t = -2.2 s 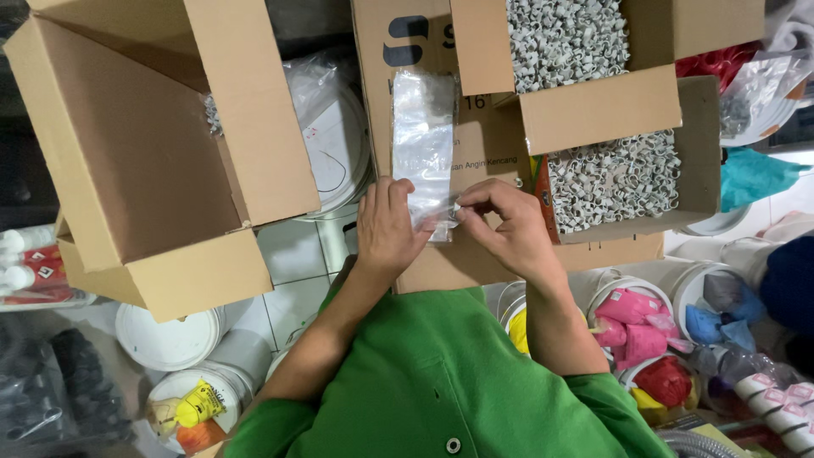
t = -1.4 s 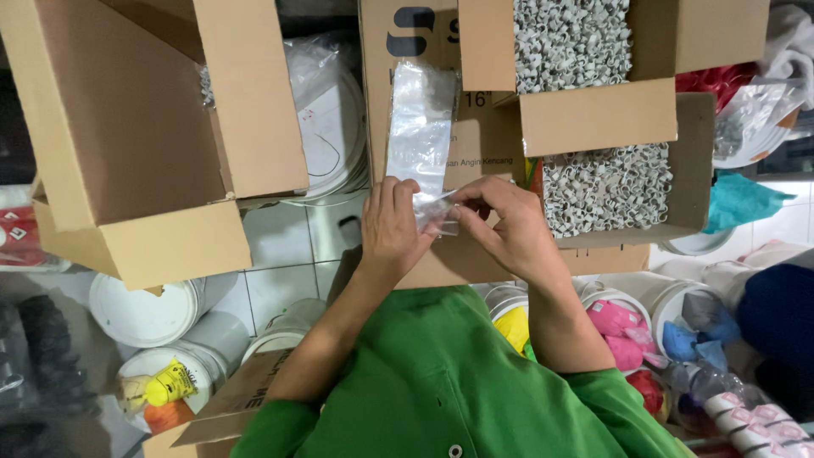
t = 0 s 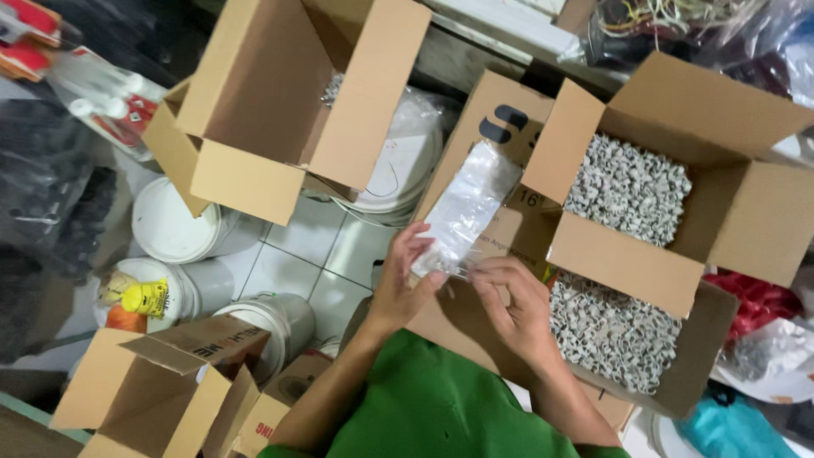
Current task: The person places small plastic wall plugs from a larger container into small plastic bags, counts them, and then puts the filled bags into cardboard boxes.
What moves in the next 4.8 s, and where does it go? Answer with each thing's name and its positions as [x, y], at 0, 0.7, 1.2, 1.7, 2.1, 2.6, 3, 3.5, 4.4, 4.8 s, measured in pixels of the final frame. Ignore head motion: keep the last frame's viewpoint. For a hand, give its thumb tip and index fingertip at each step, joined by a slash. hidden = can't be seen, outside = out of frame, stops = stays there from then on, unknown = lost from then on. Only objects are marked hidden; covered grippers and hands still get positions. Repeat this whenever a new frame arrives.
small clear plastic bag of white clips: [443, 263] [453, 264] [435, 251] [454, 259] [458, 259] [460, 258] [461, 256] [471, 258] [476, 263] [475, 247]
left hand: [445, 275]/[423, 223] [438, 247]/[446, 247] [421, 239]/[430, 238] [431, 244]/[441, 244] [433, 244]/[443, 243] [430, 240]/[445, 242] [432, 241]/[441, 241] [436, 245]/[443, 243] [448, 249]/[458, 245] [448, 233]/[458, 230]
right hand: [478, 281]/[480, 278] [486, 275]/[487, 265] [543, 289]/[541, 268] [523, 294]/[519, 274] [514, 281]/[509, 263] [507, 284]/[504, 269] [504, 275]/[503, 268] [513, 267]/[514, 259] [543, 271]/[554, 258] [599, 223]/[602, 201]

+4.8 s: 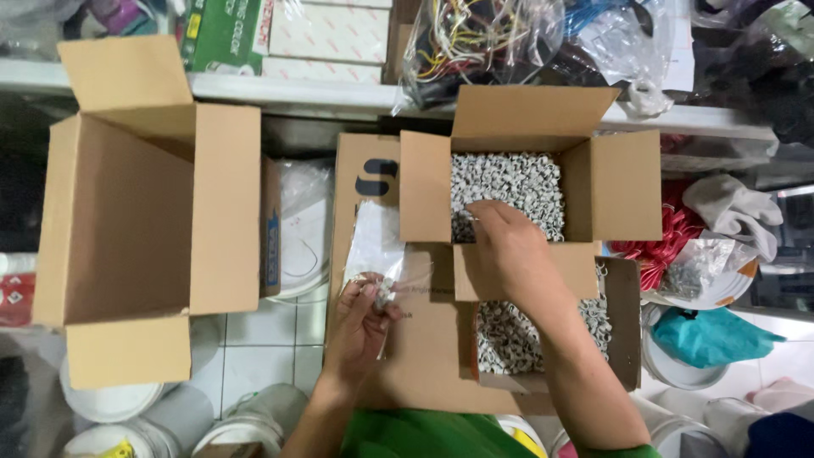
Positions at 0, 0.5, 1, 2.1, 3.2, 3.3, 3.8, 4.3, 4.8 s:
small clear plastic bag of white clips: [398, 288] [401, 281] [405, 280] [393, 296] [379, 302] [378, 302] [373, 307] stops
left hand: [367, 288]/[376, 281] [375, 286]/[381, 277] [379, 288]/[384, 278] [369, 302]/[374, 294] [352, 304]/[357, 295] [353, 305]/[357, 298] [348, 308]/[353, 300] stops
right hand: [478, 226]/[470, 207] [472, 218]/[466, 190] [480, 210]/[459, 185] [471, 201]/[459, 184] [423, 317]/[419, 302] [417, 313]/[416, 303] [419, 300]/[416, 288] [422, 296]/[413, 287] [414, 306]/[411, 294]

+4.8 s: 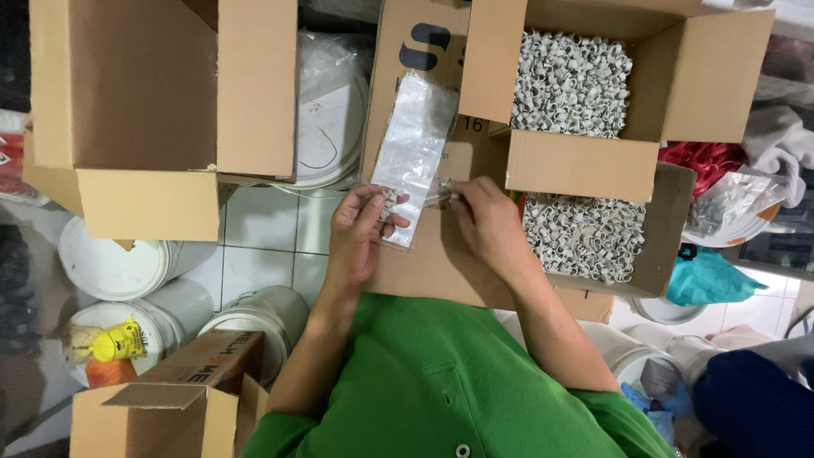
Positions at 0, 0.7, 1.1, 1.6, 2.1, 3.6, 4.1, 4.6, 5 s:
small clear plastic bag of white clips: [408, 200] [414, 200] [421, 206] [387, 198] [395, 200] [403, 198] [420, 203] [406, 208] [410, 199]
left hand: [379, 198]/[382, 190] [383, 200]/[387, 193] [391, 205]/[398, 197] [367, 195]/[378, 187] [371, 199]/[380, 189] [372, 198]/[381, 189] [383, 203]/[392, 195] [381, 201]/[392, 197] [378, 199]/[387, 189]
right hand: [455, 202]/[454, 189] [464, 188]/[469, 176] [455, 195]/[456, 184] [478, 202]/[466, 182] [454, 196]/[456, 185] [444, 196]/[444, 189] [460, 194]/[461, 186] [490, 184]/[487, 172] [452, 218]/[452, 203]

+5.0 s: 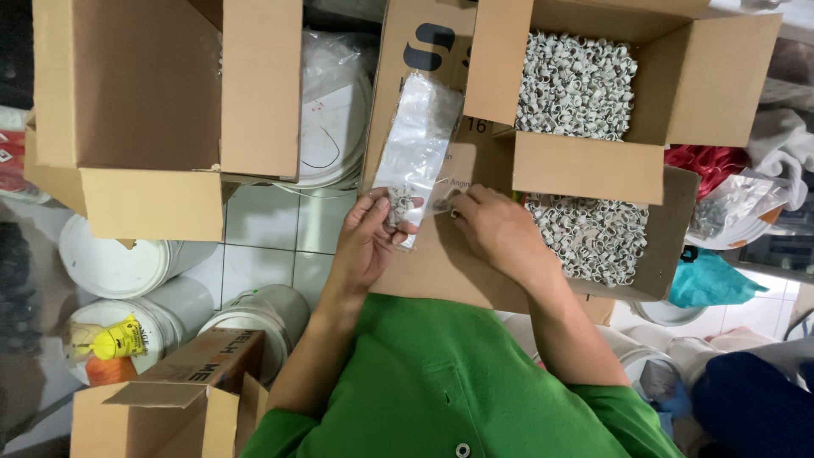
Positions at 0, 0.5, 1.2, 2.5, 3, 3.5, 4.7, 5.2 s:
small clear plastic bag of white clips: [413, 202] [411, 201] [413, 206] [426, 219] [422, 214] [429, 206] [430, 218] [395, 220]
left hand: [382, 202]/[391, 191] [381, 201]/[385, 191] [384, 205]/[393, 194] [403, 204]/[401, 186] [393, 208]/[406, 196] [411, 213]/[412, 191] [414, 224]/[408, 195] [389, 232]/[384, 208]
right hand: [456, 222]/[456, 206] [450, 212]/[456, 202] [483, 191]/[487, 170] [448, 202]/[470, 186] [440, 218]/[433, 200] [447, 211]/[443, 185] [443, 220]/[445, 195] [420, 230]/[421, 200]

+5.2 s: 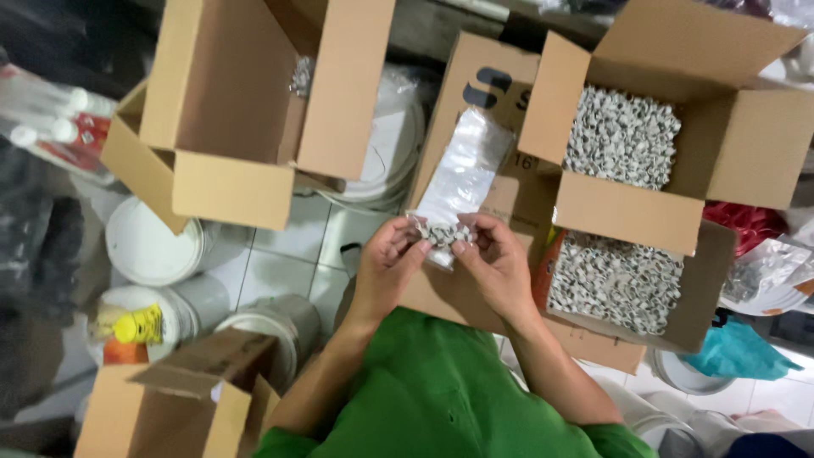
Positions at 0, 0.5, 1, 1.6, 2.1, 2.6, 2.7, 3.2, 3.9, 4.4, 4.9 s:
small clear plastic bag of white clips: [441, 232] [364, 178] [284, 105] [308, 57] [314, 73] [330, 87] [336, 100] [321, 97] [295, 91] stops
left hand: [428, 243]/[427, 220] [335, 186]/[330, 160] [245, 106]/[245, 83] [187, 67]/[188, 25] [196, 66]/[199, 44] [187, 59]/[191, 38] stops
right hand: [457, 247]/[463, 219] [382, 191]/[393, 162] [285, 114]/[299, 85] [308, 51]/[311, 45] [306, 63]/[320, 52] [329, 85]/[332, 67] [343, 98]/[341, 80] [311, 106]/[312, 89] [272, 86]/[277, 73] [228, 110]/[242, 96] [226, 114]/[246, 94]

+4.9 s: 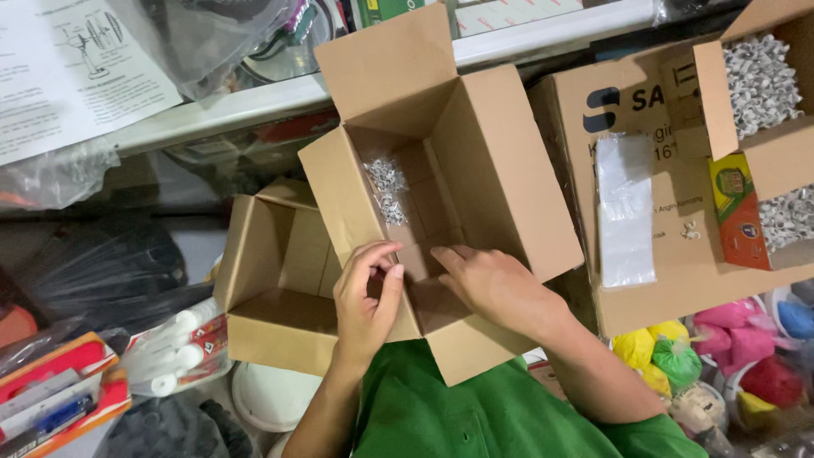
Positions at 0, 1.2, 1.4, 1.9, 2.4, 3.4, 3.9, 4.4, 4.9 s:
handful of white plastic clips: hidden hidden hidden hidden hidden hidden hidden [703, 78] [728, 64]
left hand: [398, 267]/[394, 246] [655, 320]/[655, 291] [645, 304]/[641, 276] [647, 278]/[628, 243] [648, 250]/[626, 216] [691, 210]/[674, 171] [688, 213]/[671, 176] [677, 226]/[658, 188] [675, 230]/[655, 192]
right hand: [445, 284]/[441, 254] [688, 283]/[690, 274] [706, 280]/[710, 271] [708, 248]/[710, 240] [791, 183]/[798, 175] [679, 136]/[668, 83] [689, 128]/[666, 86] [705, 90]/[696, 73] [721, 70]/[715, 64]

